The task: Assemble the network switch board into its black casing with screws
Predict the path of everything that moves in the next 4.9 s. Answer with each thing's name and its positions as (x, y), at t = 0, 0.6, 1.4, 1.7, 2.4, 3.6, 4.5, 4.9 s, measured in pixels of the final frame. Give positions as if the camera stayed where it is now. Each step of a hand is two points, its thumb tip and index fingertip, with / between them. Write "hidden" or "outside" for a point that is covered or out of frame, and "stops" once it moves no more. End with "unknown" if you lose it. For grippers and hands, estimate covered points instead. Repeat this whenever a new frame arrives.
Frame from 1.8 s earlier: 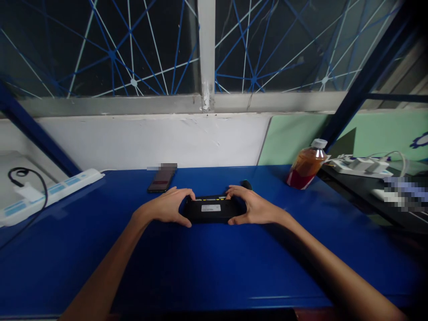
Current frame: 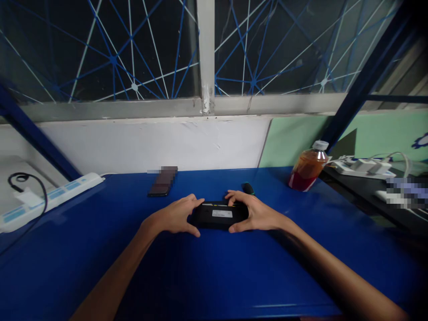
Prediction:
left hand: (202, 238)/(207, 201) (205, 224)/(208, 204) (201, 242)/(208, 202) (205, 243)/(207, 201) (211, 247)/(208, 205) (202, 233)/(206, 198) (208, 231)/(208, 203) (212, 232)/(212, 203)
right hand: (233, 235)/(232, 210) (235, 235)/(230, 210) (222, 237)/(221, 208) (220, 239)/(218, 207) (224, 242)/(218, 211) (238, 237)/(236, 206) (241, 234)/(242, 208) (239, 238)/(242, 210)

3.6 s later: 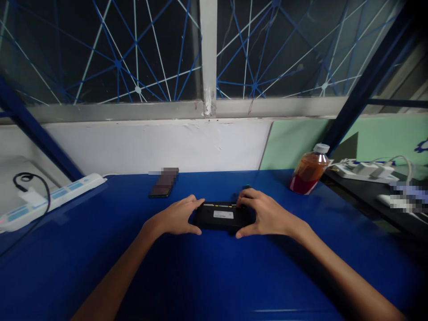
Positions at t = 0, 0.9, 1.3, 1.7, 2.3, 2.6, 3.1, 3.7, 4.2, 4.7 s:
left hand: (202, 234)/(207, 200) (209, 232)/(209, 205) (212, 234)/(213, 205) (214, 236)/(211, 207) (218, 233)/(220, 204) (219, 233)/(220, 205) (218, 235)/(218, 208) (218, 238)/(217, 208) (219, 234)/(218, 207) (224, 229)/(229, 210)

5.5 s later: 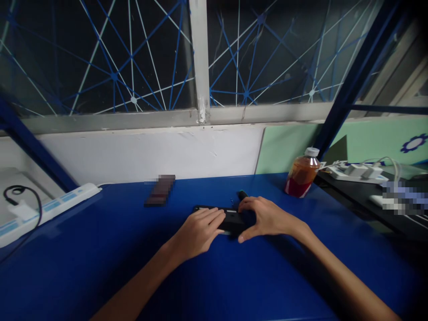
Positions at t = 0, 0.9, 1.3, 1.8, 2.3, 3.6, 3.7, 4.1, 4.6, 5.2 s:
black network switch casing with white label: (222, 222) (217, 222) (217, 221) (216, 222) stops
left hand: (222, 230)/(228, 217) (196, 240)/(201, 213) (196, 239)/(200, 214) (196, 237)/(199, 214) (195, 233)/(201, 213) (194, 235)/(200, 208) (194, 236)/(200, 209) stops
right hand: (242, 244)/(238, 214) (240, 244)/(237, 214) (240, 245)/(237, 214) (239, 247)/(238, 216) (240, 252)/(238, 218) (231, 258)/(238, 223) (231, 257)/(238, 223) (233, 253)/(236, 220) (233, 250)/(235, 217) (232, 246)/(238, 219)

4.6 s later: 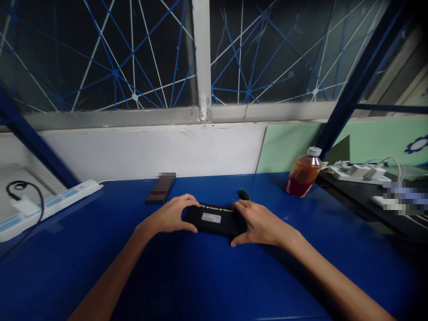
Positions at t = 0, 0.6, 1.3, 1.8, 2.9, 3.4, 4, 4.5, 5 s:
green and black screwdriver: (245, 196) (245, 196) (245, 196) (245, 196) (245, 196) (245, 196) (249, 200) (257, 182) (250, 185)
left hand: (197, 232)/(202, 209) (196, 232)/(202, 209) (197, 234)/(205, 205) (198, 233)/(206, 205) (201, 233)/(208, 207) (203, 241)/(210, 206) (212, 238)/(216, 209) (210, 234)/(212, 207) (209, 234)/(214, 207)
right hand: (232, 249)/(235, 215) (232, 244)/(238, 217) (232, 242)/(239, 218) (233, 239)/(239, 217) (234, 238)/(237, 215) (232, 239)/(228, 205) (245, 202)/(250, 198) (253, 181)/(255, 181) (244, 189)/(249, 187)

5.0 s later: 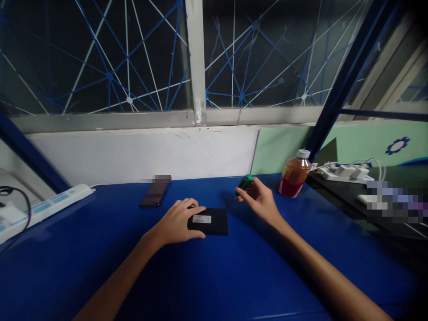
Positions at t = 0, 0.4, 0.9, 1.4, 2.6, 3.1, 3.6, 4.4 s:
green and black screwdriver: (243, 186) (244, 185) (239, 190) (240, 190) (254, 181) (253, 181) (256, 184) (254, 186)
left hand: (204, 236)/(208, 209) (213, 224)/(212, 210) (214, 219)/(213, 220) (215, 218)/(214, 219) (217, 228)/(217, 206) (217, 230)/(217, 208) (216, 228)/(216, 206) (215, 226)/(214, 204)
right hand: (238, 191)/(243, 189) (242, 185)/(245, 185) (238, 191)/(237, 190) (237, 191)/(237, 192) (252, 180)/(261, 165) (250, 181)/(260, 166) (252, 179)/(260, 171) (253, 180)/(258, 172)

